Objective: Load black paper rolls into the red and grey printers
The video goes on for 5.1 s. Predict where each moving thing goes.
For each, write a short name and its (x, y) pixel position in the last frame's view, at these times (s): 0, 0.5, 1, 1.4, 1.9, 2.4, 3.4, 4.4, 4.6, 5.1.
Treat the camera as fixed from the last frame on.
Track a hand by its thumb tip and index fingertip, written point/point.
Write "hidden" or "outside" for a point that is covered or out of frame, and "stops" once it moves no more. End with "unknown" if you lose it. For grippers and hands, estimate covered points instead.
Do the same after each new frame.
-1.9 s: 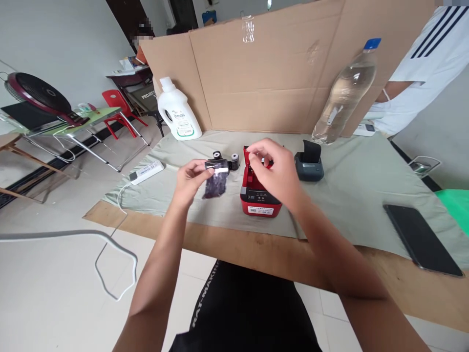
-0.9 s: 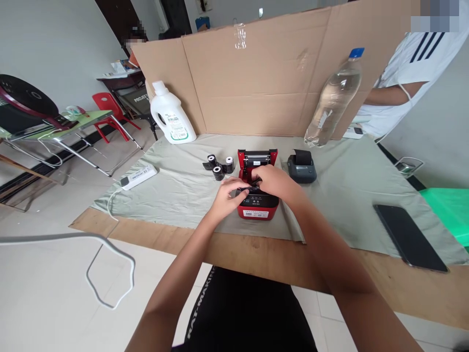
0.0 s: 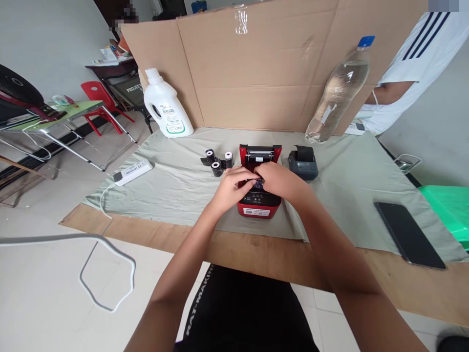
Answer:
left hand: (256, 180)/(261, 181) (253, 181)/(253, 174) (252, 181)/(253, 176) (254, 181)/(256, 175) (242, 184)/(244, 165) stops
right hand: (265, 178)/(260, 184) (266, 182)/(260, 185) (276, 154)/(270, 153) (270, 185)/(271, 187) (266, 185)/(268, 182) (270, 184)/(264, 168) (270, 185)/(264, 168) (272, 187)/(265, 167) (272, 186)/(266, 167) (272, 183)/(266, 167)

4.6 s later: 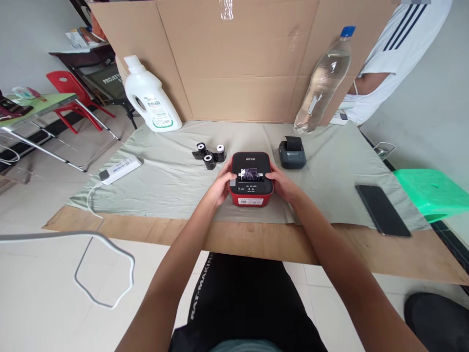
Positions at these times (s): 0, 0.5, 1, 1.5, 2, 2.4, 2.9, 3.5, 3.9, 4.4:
red and black printer: (251, 179) (251, 179) (252, 179) (251, 180) (250, 178) (255, 169) (255, 131) (254, 135) stops
small grey printer: (292, 154) (292, 154) (292, 154) (292, 154) (292, 154) (292, 154) (292, 154) (292, 154) (286, 154) (253, 186)
left hand: (237, 176)/(238, 155) (236, 174)/(238, 154) (235, 167)/(238, 153) (236, 177)/(238, 155) (236, 178)/(235, 157) (252, 186)/(239, 159) (255, 133)/(249, 121) (257, 157)/(241, 139) (263, 183)/(263, 170) (245, 179)/(253, 171)
right hand: (265, 175)/(258, 157) (265, 172)/(258, 157) (269, 163)/(258, 157) (265, 175)/(259, 157) (266, 172)/(263, 157) (254, 192)/(264, 162) (256, 145)/(262, 128) (275, 145)/(289, 128) (279, 165)/(302, 149) (249, 192)/(272, 171)

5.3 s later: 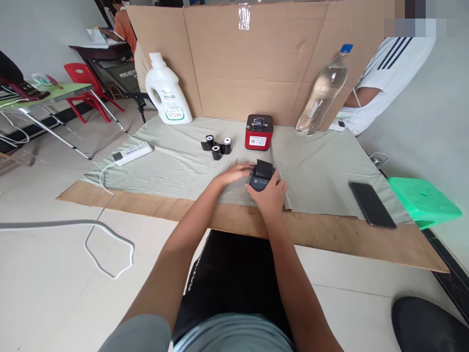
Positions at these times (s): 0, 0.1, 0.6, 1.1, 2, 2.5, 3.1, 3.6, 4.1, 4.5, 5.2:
black paper roll with long tail: (264, 169) (264, 169) (264, 169) (264, 169) (264, 169) (261, 175) (261, 173) (261, 163) (253, 151) (251, 149) (249, 147)
left hand: (250, 174)/(257, 173) (249, 174)/(257, 174) (250, 175)/(257, 174) (251, 175)/(258, 173) (257, 160)/(255, 171) (256, 158)/(249, 171) (256, 161)/(257, 162) (248, 154)/(248, 150) (251, 152)/(252, 147) (250, 152)/(250, 146) (249, 153)/(247, 145)
right hand: (247, 186)/(277, 172) (248, 186)/(277, 172) (247, 187)/(276, 171) (247, 187)/(276, 171) (263, 180)/(277, 167) (272, 169)/(263, 174) (265, 176)/(265, 176) (266, 164)/(266, 163) (257, 150)/(260, 154) (253, 149)/(254, 147) (254, 149)/(252, 145)

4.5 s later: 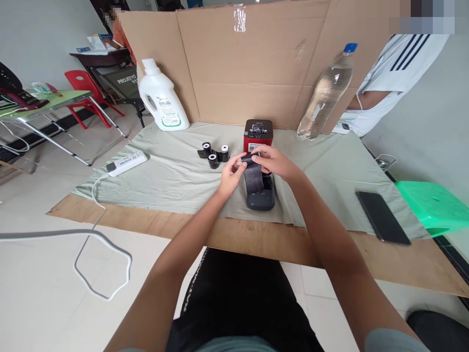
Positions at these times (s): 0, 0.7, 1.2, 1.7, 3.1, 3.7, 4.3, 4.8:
black paper roll with long tail: (248, 159) (246, 158) (243, 157) (193, 158) (199, 160) stops
black paper roll with white core: (213, 161) (213, 161) (213, 161) (213, 161) (252, 163) (260, 175) (259, 179) (256, 182)
left hand: (247, 163)/(247, 155) (246, 164)/(245, 154) (239, 156)/(234, 152) (195, 161)/(188, 148) (250, 171)/(249, 156) (257, 182)/(255, 182) (257, 194)/(259, 195) (256, 194)/(256, 198)
right hand: (251, 160)/(252, 157) (252, 159)/(250, 154) (250, 162)/(246, 153) (207, 221)/(199, 216) (262, 154)/(261, 155) (267, 182)/(266, 179) (267, 183)/(267, 183) (263, 185)/(260, 183)

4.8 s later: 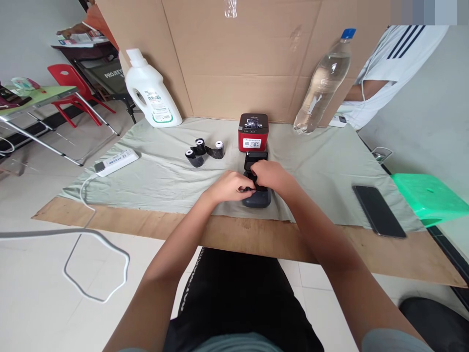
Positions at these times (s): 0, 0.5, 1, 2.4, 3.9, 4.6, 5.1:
red and black printer: (253, 132) (253, 132) (253, 132) (253, 132) (253, 132) (254, 136) (250, 167)
small grey printer: (257, 192) (257, 192) (258, 186) (256, 191) (292, 145) stops
black paper roll with white core: (251, 178) (251, 178) (256, 185) (296, 135) stops
left hand: (252, 191)/(251, 195) (249, 192)/(249, 196) (249, 193)/(251, 195) (251, 192)/(240, 184) (235, 159)/(235, 160) (245, 152)/(241, 133) (240, 185)/(233, 163)
right hand: (259, 181)/(256, 179) (260, 177)/(257, 176) (267, 157)/(261, 157) (245, 180)/(258, 176) (304, 115)/(312, 107) (255, 153)/(267, 136) (251, 186)/(265, 165)

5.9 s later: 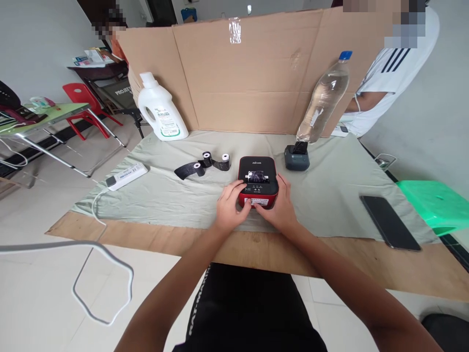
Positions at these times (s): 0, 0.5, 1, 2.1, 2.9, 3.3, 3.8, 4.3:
black paper roll with crinkled end: (256, 176) (256, 176) (256, 176) hidden (253, 175) (232, 182) (194, 174) (195, 185)
left hand: (249, 199)/(248, 186) (247, 197)/(247, 182) (258, 198)/(256, 179) (249, 202)/(254, 188) (236, 191)/(233, 180) (228, 184)/(227, 183) (196, 175)/(191, 178) (209, 157)/(205, 155)

